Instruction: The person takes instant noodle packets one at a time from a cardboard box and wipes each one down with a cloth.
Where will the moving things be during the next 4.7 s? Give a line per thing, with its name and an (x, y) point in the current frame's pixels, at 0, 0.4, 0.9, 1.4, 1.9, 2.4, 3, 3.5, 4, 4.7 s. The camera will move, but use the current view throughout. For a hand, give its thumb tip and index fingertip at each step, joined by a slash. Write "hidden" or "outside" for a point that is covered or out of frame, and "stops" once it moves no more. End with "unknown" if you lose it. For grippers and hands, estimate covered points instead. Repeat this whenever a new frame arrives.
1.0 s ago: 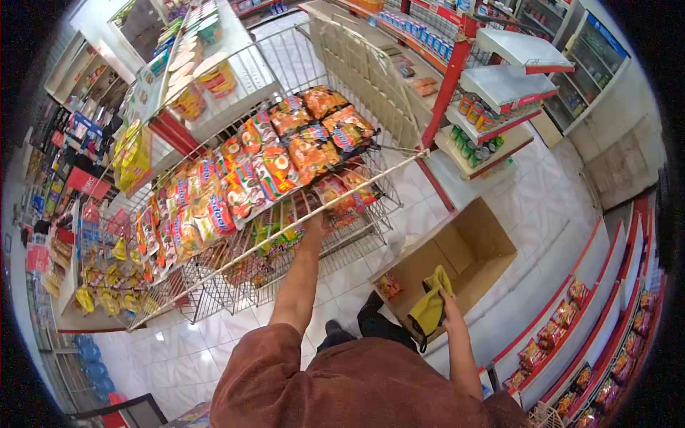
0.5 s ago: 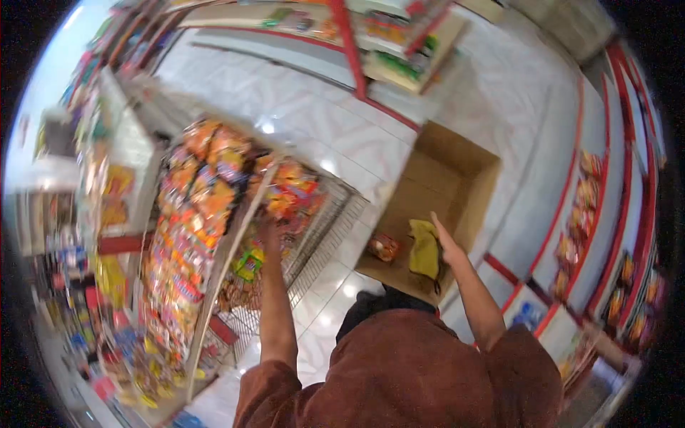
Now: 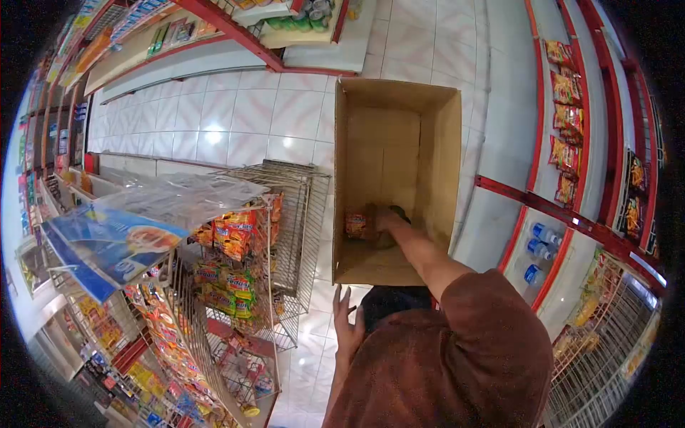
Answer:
yellow-green cloth: (390, 225) (388, 229) (388, 250) (363, 366) (364, 382) (349, 387) (326, 393) outside outside outside
red-orange instant noodle packet: (356, 225) (358, 225) (353, 260) (334, 389) (345, 402) (334, 406) (321, 411) (343, 425) outside outside
left hand: (354, 306)/(345, 289) (364, 303)/(350, 283) (339, 325)/(333, 316) outside outside outside (315, 407)/(310, 390) (321, 424)/(313, 408) outside/(315, 420) outside/(321, 408)
right hand: (377, 220)/(381, 219) (369, 223)/(370, 216) (375, 251)/(377, 228) (346, 375)/(340, 353) (352, 392)/(344, 372) (345, 389)/(338, 369) (302, 399)/(299, 380) outside outside outside

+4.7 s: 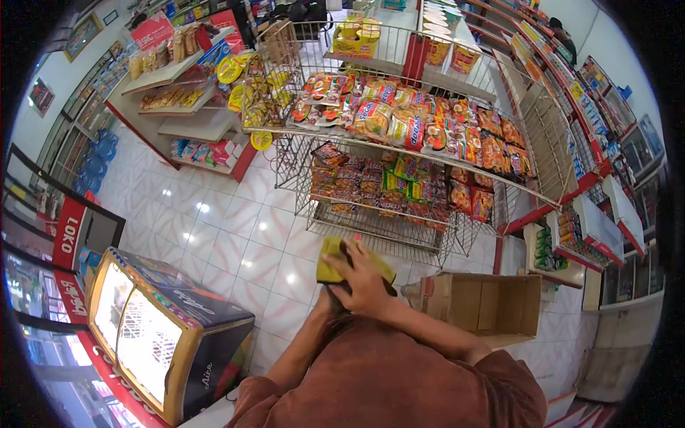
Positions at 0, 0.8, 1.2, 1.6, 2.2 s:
yellow-green cloth: (342, 263) (385, 275) (398, 278) (424, 277) (393, 274)
red-orange instant noodle packet: (348, 270) (369, 257) (385, 265) (403, 270) (377, 264)
left hand: (318, 261)/(350, 255) (347, 253)/(377, 252) (368, 265)/(392, 262) (391, 264)/(411, 267) (355, 261)/(377, 259)
right hand: (338, 283)/(332, 254) (382, 297)/(379, 272) (392, 298)/(392, 274) (414, 297)/(415, 273) (381, 294)/(376, 272)

